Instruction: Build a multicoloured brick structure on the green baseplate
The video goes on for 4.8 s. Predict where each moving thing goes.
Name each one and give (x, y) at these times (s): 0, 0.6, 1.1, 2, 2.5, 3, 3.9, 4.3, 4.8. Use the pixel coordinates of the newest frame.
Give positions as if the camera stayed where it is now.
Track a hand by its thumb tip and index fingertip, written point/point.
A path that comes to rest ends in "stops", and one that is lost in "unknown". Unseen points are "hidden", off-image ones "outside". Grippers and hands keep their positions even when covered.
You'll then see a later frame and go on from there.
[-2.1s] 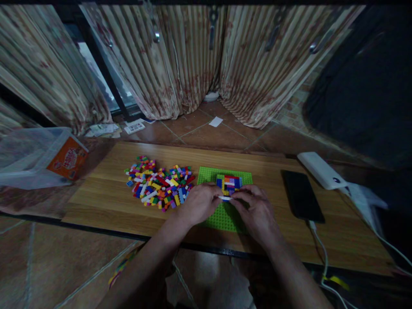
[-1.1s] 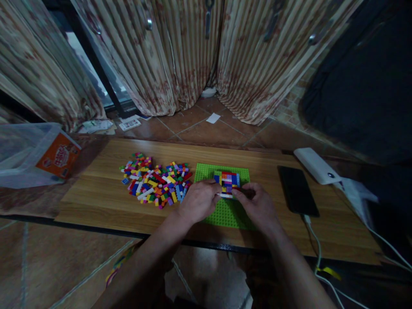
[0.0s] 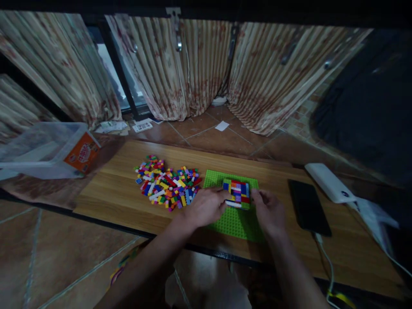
left hand: (225, 203)/(228, 203) (182, 181)/(190, 179) (174, 188)/(184, 183) (228, 191)/(232, 195) (238, 195)/(238, 202) (238, 196)/(238, 202) (232, 195)/(237, 195) (230, 192)/(236, 194) (174, 165)/(179, 164)
right hand: (252, 188)/(250, 194) (229, 206)/(231, 187) (237, 204)/(239, 186) (255, 189)/(250, 187) (256, 187)/(250, 187) (255, 189)/(249, 188) (241, 193)/(250, 181) (240, 194)/(248, 181) (254, 188)/(256, 179)

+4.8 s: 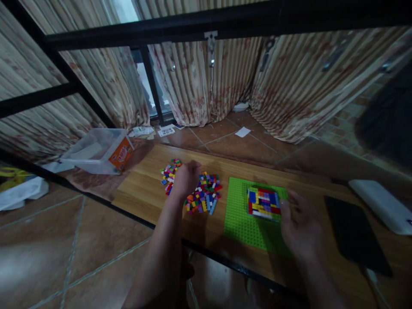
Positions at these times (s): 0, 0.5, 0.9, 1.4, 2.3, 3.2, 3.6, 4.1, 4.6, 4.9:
small dark blue brick: hidden hidden hidden hidden (203, 194) (225, 199) (246, 198) (259, 199) stops
left hand: (197, 170)/(202, 169) (194, 178)/(199, 184) (199, 178)/(202, 185) (206, 179)/(211, 184) (200, 198)/(201, 197) (223, 200)/(224, 204) (246, 202)/(246, 205) (258, 201)/(261, 205) (259, 200)/(261, 207) (263, 199)/(256, 207)
right hand: (283, 201)/(285, 192) (215, 219)/(215, 205) (210, 212)/(214, 196) (222, 207)/(219, 196) (215, 212)/(211, 205) (228, 205)/(224, 196) (249, 201)/(243, 197) (263, 203)/(255, 195) (261, 203)/(257, 196) (257, 204)/(255, 196)

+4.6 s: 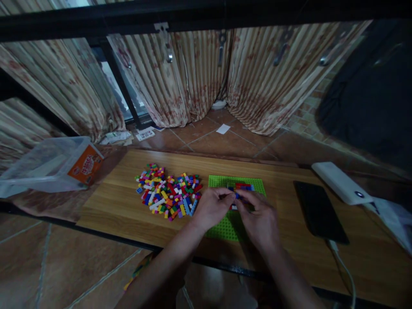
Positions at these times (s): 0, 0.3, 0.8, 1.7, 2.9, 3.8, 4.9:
small dark blue brick: (236, 196) (233, 196) (233, 196) (240, 203) (241, 203) hidden hidden
left hand: (235, 196)/(239, 202) (237, 195)/(233, 204) (236, 195)/(231, 205) (237, 205)/(241, 207) (237, 207)/(243, 214) (191, 178)/(194, 181) (191, 192)/(195, 192)
right hand: (237, 198)/(234, 192) (234, 200)/(231, 192) (236, 200)/(231, 194) (243, 202)/(238, 197) (254, 206)/(241, 201) (257, 198)/(250, 191) (252, 195)/(248, 192)

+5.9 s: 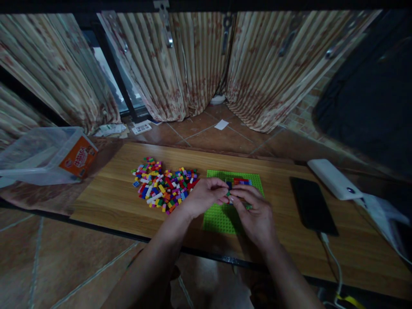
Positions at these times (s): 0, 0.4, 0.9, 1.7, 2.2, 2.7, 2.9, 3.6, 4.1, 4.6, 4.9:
small light blue brick: hidden hidden hidden hidden hidden hidden hidden hidden (217, 187) (229, 189) hidden
left hand: (231, 191)/(228, 191) (233, 194)/(231, 184) (227, 200)/(235, 200) (230, 202)/(237, 202) (230, 203)/(237, 208) (225, 199)/(233, 199) (202, 180)/(209, 178) (193, 179)/(197, 179) (216, 189)/(219, 190) (231, 190)/(230, 188) (235, 191)/(233, 190)
right hand: (232, 197)/(228, 194) (233, 199)/(228, 193) (238, 196)/(236, 192) (241, 195)/(239, 190) (239, 190)/(241, 189) (240, 191)/(241, 189) (249, 186)/(249, 185) (244, 188)/(245, 187) (250, 185)/(247, 186) (232, 195)/(231, 185) (233, 195)/(233, 185)

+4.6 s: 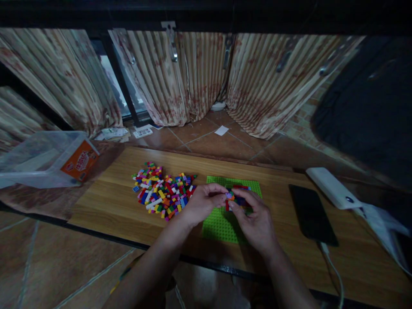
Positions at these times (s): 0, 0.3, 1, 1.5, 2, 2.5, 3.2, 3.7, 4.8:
small orange brick: (232, 198) (234, 199) (225, 197) (219, 196) hidden hidden hidden hidden hidden
small light blue brick: hidden hidden hidden hidden hidden hidden hidden (214, 197) (232, 201)
left hand: (231, 198)/(230, 196) (235, 198)/(233, 197) (228, 196)/(222, 200) (221, 193)/(216, 198) (174, 195)/(180, 196) (142, 189)/(147, 186) (155, 186)/(156, 188) (215, 196)/(212, 206) (225, 207)/(230, 209)
right hand: (231, 202)/(231, 192) (232, 203)/(233, 192) (224, 205)/(226, 203) (218, 200)/(224, 197) (195, 207)/(191, 205) (195, 209)/(190, 202) (198, 208)/(190, 203) (216, 202)/(213, 193) (233, 204)/(230, 198)

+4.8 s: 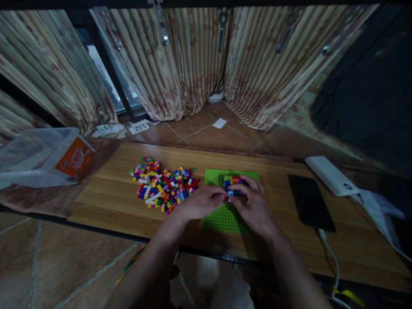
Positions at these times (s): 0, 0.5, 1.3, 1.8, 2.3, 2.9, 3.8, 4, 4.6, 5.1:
small orange brick: hidden hidden hidden hidden hidden (217, 193) (226, 192) (226, 193) (227, 198) hidden
left hand: (224, 198)/(229, 201) (225, 198)/(231, 200) (218, 197)/(225, 197) (165, 181)/(173, 181) (177, 191)/(184, 186) (214, 197)/(219, 198) (222, 195)/(228, 188) (221, 193)/(227, 186) (226, 190)/(225, 186) (223, 186)/(224, 185)
right hand: (232, 195)/(229, 190) (236, 187)/(240, 179) (231, 189)/(241, 177) (244, 182)/(255, 178) (247, 182)/(254, 178) (249, 181)/(249, 178) (251, 181)/(249, 178) (252, 181)/(250, 178) (250, 182)/(248, 178) (249, 183)/(248, 180)

